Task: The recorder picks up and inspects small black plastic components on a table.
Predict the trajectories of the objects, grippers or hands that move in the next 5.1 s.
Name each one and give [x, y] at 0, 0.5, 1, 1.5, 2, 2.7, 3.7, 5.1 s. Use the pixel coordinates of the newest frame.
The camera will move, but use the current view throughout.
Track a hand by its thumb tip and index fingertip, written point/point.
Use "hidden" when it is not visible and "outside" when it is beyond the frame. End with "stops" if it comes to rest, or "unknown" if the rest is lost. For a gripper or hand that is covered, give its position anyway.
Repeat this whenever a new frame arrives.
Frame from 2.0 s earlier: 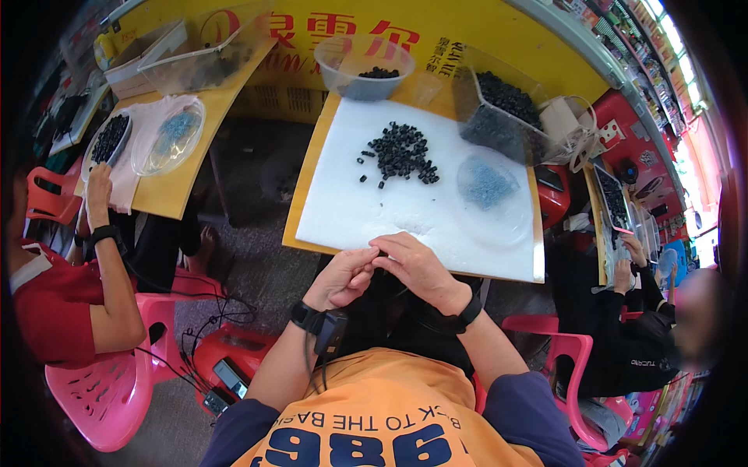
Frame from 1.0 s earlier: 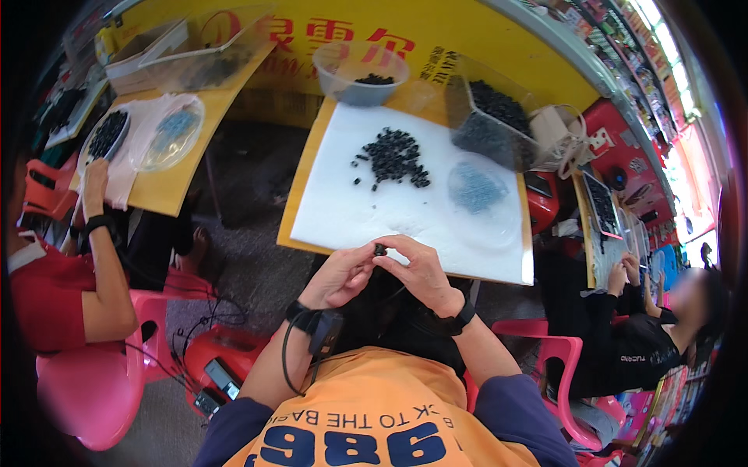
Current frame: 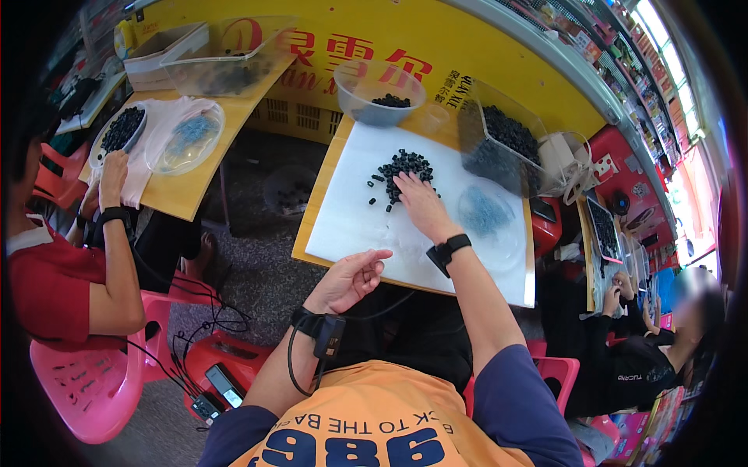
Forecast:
small black plastic cylinder: hidden hidden [413, 196] [385, 252] [386, 263] stops
left hand: [369, 249]/[387, 253] [367, 248]/[386, 250] [366, 248]/[378, 241] [380, 256]/[381, 244] [385, 269]/[387, 257] [386, 265]/[388, 255] stops
right hand: [401, 195]/[395, 175] [399, 198]/[396, 187] [404, 200]/[402, 192] [391, 255]/[393, 246] [396, 264]/[393, 263] stops

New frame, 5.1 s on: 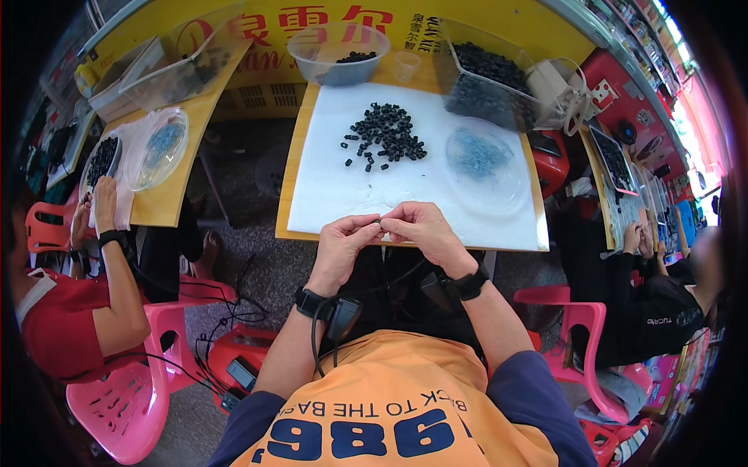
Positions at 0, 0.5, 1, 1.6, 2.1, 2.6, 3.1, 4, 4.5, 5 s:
small black plastic cylinder: [379, 222] [377, 222] [384, 229] [341, 207] [354, 218] [368, 230] [379, 228] [381, 238] [368, 220] [371, 218]
tiny black plastic cap: hidden hidden hidden [409, 192] [417, 176] [417, 176] [417, 176] [417, 176] [417, 176] [421, 183]
tiny translucent blue insert: hidden hidden hidden hidden hidden [488, 183] [407, 215] [381, 219] [368, 220] [371, 218]
left hand: [374, 224]/[377, 215] [368, 223]/[373, 215] [378, 229]/[381, 222] [334, 206]/[336, 199] [345, 216]/[349, 209] [359, 228]/[364, 219] [369, 227]/[375, 216] [371, 235]/[382, 226] [354, 219]/[366, 215] [357, 218]/[368, 215]
right hand: [384, 220]/[382, 222] [381, 225]/[379, 224] [387, 232]/[389, 228] [414, 194]/[410, 188] [505, 174]/[503, 169] [488, 185]/[491, 183] [415, 216]/[415, 211] [383, 238]/[381, 222] [426, 170]/[420, 164] [420, 187]/[418, 178]

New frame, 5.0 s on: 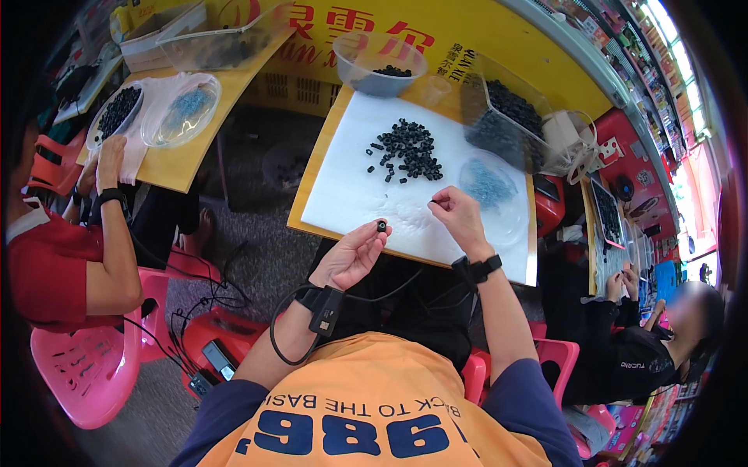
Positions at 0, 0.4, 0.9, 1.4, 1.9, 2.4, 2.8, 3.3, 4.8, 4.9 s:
small black plastic cylinder: [382, 225] [390, 229] [392, 231] [391, 232] [394, 242] [398, 251] [394, 240] [393, 237] hidden hidden
tiny black plastic cap: [434, 202] [402, 225] [399, 233] [396, 235] [395, 246] [401, 251] [396, 242] hidden hidden hidden
left hand: [370, 223]/[380, 222] [377, 226]/[386, 221] [382, 227]/[389, 222] [381, 228]/[389, 222] [383, 235]/[392, 227] [389, 245]/[399, 247] [387, 238]/[395, 241] [389, 242]/[391, 234] [379, 255]/[375, 232] [380, 257]/[377, 235]
right hand: [431, 205]/[430, 197] [406, 229]/[403, 220] [401, 235]/[399, 227] [396, 240]/[398, 231] [396, 250]/[395, 231] [395, 262]/[389, 241] [393, 251]/[391, 219] [397, 235]/[389, 199] [341, 237]/[319, 210] [341, 238]/[318, 210]

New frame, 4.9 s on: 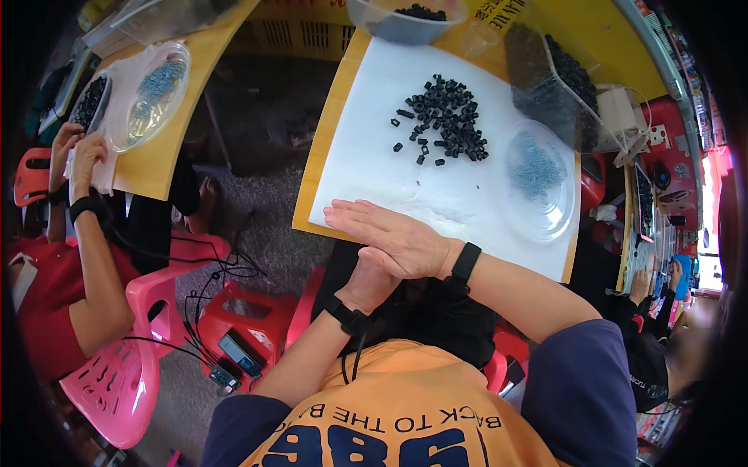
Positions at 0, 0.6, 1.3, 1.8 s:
left hand: [407, 254]/[404, 227] [417, 246]/[420, 240] [422, 248]/[437, 254] [411, 239]/[424, 244]
right hand: [361, 250]/[330, 215] [417, 178]/[399, 152] [490, 209]/[490, 186] [461, 141]/[459, 129]

